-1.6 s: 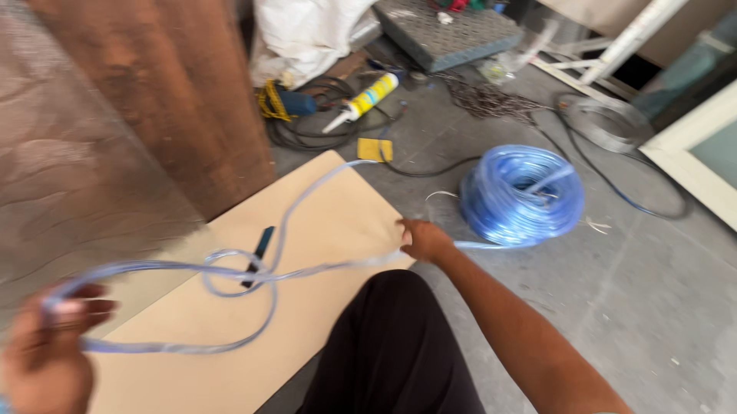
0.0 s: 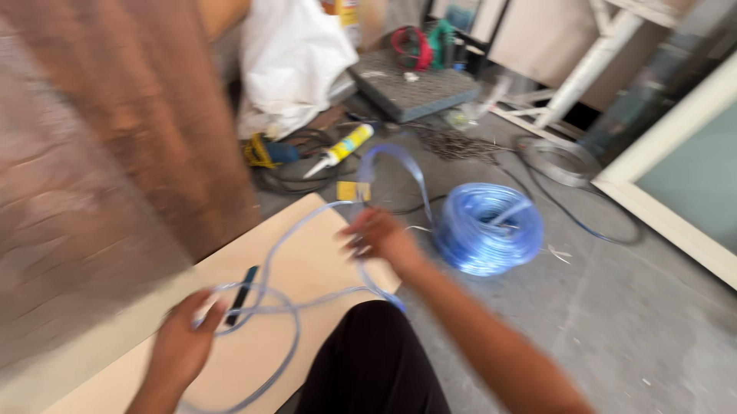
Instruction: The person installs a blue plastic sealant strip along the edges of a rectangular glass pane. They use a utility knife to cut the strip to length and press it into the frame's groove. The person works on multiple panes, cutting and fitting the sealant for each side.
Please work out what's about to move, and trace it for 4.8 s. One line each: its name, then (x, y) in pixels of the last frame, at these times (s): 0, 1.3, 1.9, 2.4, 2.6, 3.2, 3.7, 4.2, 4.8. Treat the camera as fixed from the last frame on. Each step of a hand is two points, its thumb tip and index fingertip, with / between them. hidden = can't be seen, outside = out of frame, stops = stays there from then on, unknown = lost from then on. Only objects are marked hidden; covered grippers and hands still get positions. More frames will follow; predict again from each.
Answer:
translucent blue sealant strip: (288, 307) (145, 301) (73, 366) (50, 379) outside (72, 328) outside (17, 333) outside
left hand: (221, 301)/(206, 290) (26, 397)/(33, 395) outside outside outside outside outside outside outside
right hand: (363, 233)/(361, 225) (249, 240)/(244, 220) (142, 299)/(170, 303) (93, 315)/(86, 289) (40, 359)/(77, 363) (248, 196)/(262, 205) outside/(55, 363) (167, 192)/(212, 203) outside

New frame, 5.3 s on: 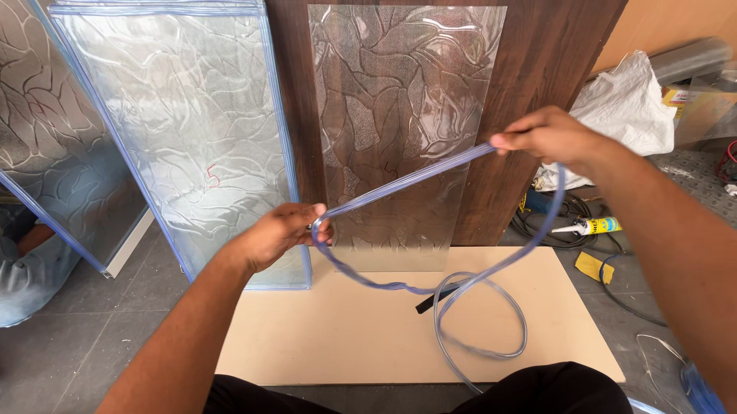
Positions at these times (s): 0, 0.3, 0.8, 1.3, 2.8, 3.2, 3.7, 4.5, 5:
translucent blue sealant strip: (443, 287) (458, 275) (427, 315) (483, 289) (424, 310) (462, 299) (469, 281) (478, 325) (473, 321)
left hand: (320, 206)/(322, 232) (243, 206)/(235, 233) (362, 219)/(350, 241) (308, 238)/(306, 252) (350, 224)/(353, 220) (359, 241)/(356, 239) (326, 301)/(327, 296) (346, 299)/(343, 299) (347, 303)/(341, 298)
right hand: (494, 141)/(496, 147) (573, 129)/(577, 141) (401, 224)/(397, 215) (461, 205)/(464, 219) (366, 235)/(361, 225) (360, 264)/(364, 254) (424, 294)/(421, 278) (438, 311)/(427, 299) (422, 318)/(422, 301)

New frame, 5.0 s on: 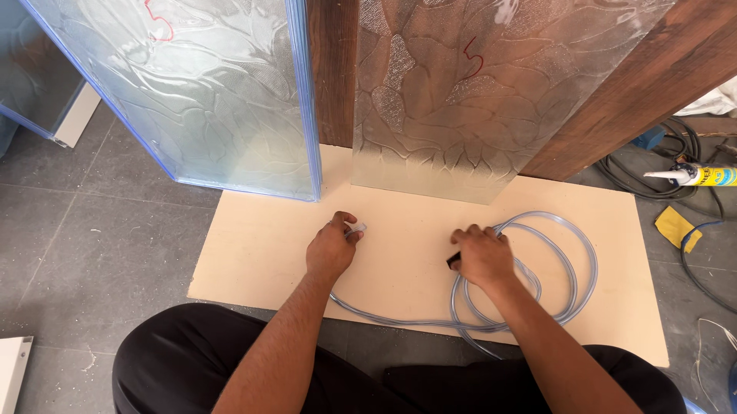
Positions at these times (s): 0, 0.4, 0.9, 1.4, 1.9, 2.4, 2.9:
translucent blue sealant strip: (524, 287) (520, 285) (517, 278) (515, 276) (510, 275) stops
black and teal utility knife: (470, 250) (443, 235) (437, 239) (406, 245) (414, 256) (393, 236) (378, 234)
left hand: (358, 232)/(351, 223) (358, 232)/(351, 229) (360, 234)/(353, 230) (361, 233)/(354, 229) (366, 235)/(363, 231) stops
right hand: (452, 266)/(456, 245) (435, 241)/(435, 224) (433, 247)/(436, 236) (408, 233)/(407, 238) (414, 250)/(402, 250) (396, 248)/(397, 247) (382, 252)/(387, 256)

